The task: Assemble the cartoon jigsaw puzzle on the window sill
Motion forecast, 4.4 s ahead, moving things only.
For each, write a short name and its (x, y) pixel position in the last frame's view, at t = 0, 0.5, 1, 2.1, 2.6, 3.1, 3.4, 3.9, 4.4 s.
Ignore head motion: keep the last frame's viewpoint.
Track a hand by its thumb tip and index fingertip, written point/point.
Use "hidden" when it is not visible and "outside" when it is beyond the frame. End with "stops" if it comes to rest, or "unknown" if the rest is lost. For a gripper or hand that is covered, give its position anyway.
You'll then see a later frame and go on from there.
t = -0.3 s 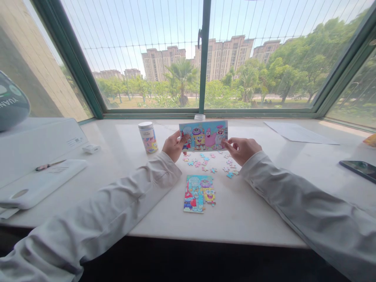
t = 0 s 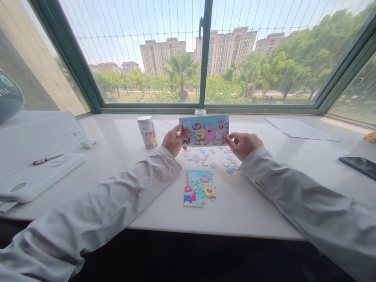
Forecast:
left hand: (190, 130)/(191, 130) (191, 131)/(192, 129) (191, 131)/(192, 129) (190, 130)/(189, 134) (189, 131)/(189, 134) (189, 133)/(187, 138) (189, 133)/(187, 138) (187, 131)/(187, 132) (184, 129)/(184, 131)
right hand: (222, 137)/(227, 144) (222, 138)/(227, 144) (222, 139)/(227, 145) (226, 133)/(224, 140) (223, 137)/(224, 144) (221, 139)/(224, 145) (221, 140)/(224, 145) (222, 135)/(226, 143) (217, 152)/(220, 152)

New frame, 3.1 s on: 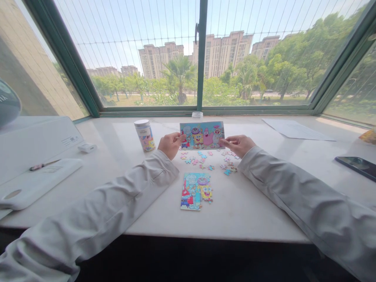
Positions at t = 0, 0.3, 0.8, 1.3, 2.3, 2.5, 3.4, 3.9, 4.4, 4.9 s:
cartoon reference picture card: (202, 136) (202, 135) (202, 131) stops
blue multicolored jigsaw piece: (211, 168) (211, 168) (211, 168) (211, 168) (213, 169) (213, 168) (212, 167) (215, 171) (214, 182) (213, 184)
left hand: (187, 135)/(185, 141) (187, 135)/(185, 140) (184, 133)/(185, 135) (181, 132)/(181, 133) (181, 131)/(182, 134) (182, 131)/(182, 133) (183, 132)/(183, 134) stops
right hand: (218, 140)/(222, 146) (218, 142)/(222, 147) (219, 137)/(223, 144) (214, 154)/(217, 154) (213, 171)/(213, 164) (214, 171)/(214, 165) (213, 169)/(210, 166) (212, 170)/(215, 169) (209, 180)/(215, 181) (208, 181)/(213, 181)

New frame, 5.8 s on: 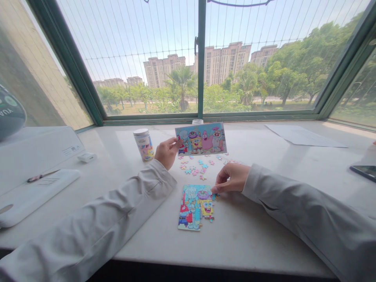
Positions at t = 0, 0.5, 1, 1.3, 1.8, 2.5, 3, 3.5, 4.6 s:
cartoon reference picture card: (201, 139) (201, 139) (201, 140) (201, 140) (200, 140) (201, 140) (203, 141) (205, 158) (205, 158)
left hand: (184, 143)/(185, 142) (184, 142)/(185, 143) (184, 143)/(185, 142) (183, 143)/(184, 142) (183, 143)/(184, 143) (184, 143)/(184, 144) (186, 144)/(186, 145) (202, 163)/(192, 159) (215, 195)/(204, 187)
right hand: (210, 195)/(218, 192) (210, 194)/(216, 191) (210, 195)/(216, 191) (210, 195)/(217, 191) (213, 178)/(222, 176) (214, 200)/(214, 192) (214, 201)/(214, 193) stops

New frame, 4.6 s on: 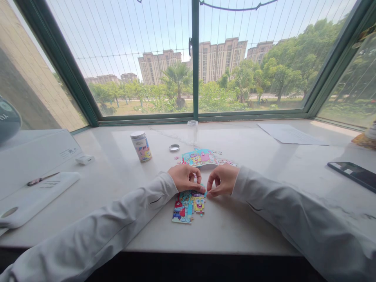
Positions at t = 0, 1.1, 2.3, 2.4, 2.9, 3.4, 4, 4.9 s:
cartoon reference picture card: (198, 157) (198, 157) (197, 159) (197, 159) (196, 159) (198, 153) (195, 148) (198, 146)
blue multicolored jigsaw piece: (206, 193) (235, 206) stops
left hand: (207, 192)/(198, 185) (206, 174)/(195, 175) (193, 170)/(186, 148) (194, 170)/(186, 148) (194, 172)/(187, 149) (192, 162)/(177, 141) (185, 150)/(178, 150) (188, 150)/(181, 150)
right hand: (207, 197)/(208, 192) (229, 192)/(231, 192) (211, 171)/(207, 148) (210, 171)/(207, 146) (209, 171)/(206, 146) (209, 168)/(209, 141) (209, 162)/(213, 154) (214, 146)/(215, 143)

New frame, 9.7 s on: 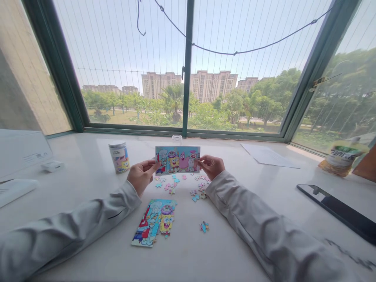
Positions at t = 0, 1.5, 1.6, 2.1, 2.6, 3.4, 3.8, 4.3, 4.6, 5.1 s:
cartoon reference picture card: (177, 160) (185, 157) (184, 161) (181, 164) (180, 163) (180, 163) (179, 162) (178, 164) (177, 163) (177, 160)
left hand: (164, 164)/(160, 163) (163, 164)/(159, 163) (164, 168)/(160, 166) (158, 170)/(159, 168) (153, 167)/(159, 164) (152, 166)/(158, 164) (151, 166)/(158, 163) (152, 166)/(158, 162) (153, 165)/(157, 160) (158, 161)/(157, 156)
right hand: (194, 161)/(197, 164) (203, 163)/(205, 162) (203, 163)/(203, 161) (201, 168)/(197, 165) (200, 164)/(196, 161) (199, 165)/(194, 161) (199, 166)/(195, 161) (199, 166)/(196, 162) stops

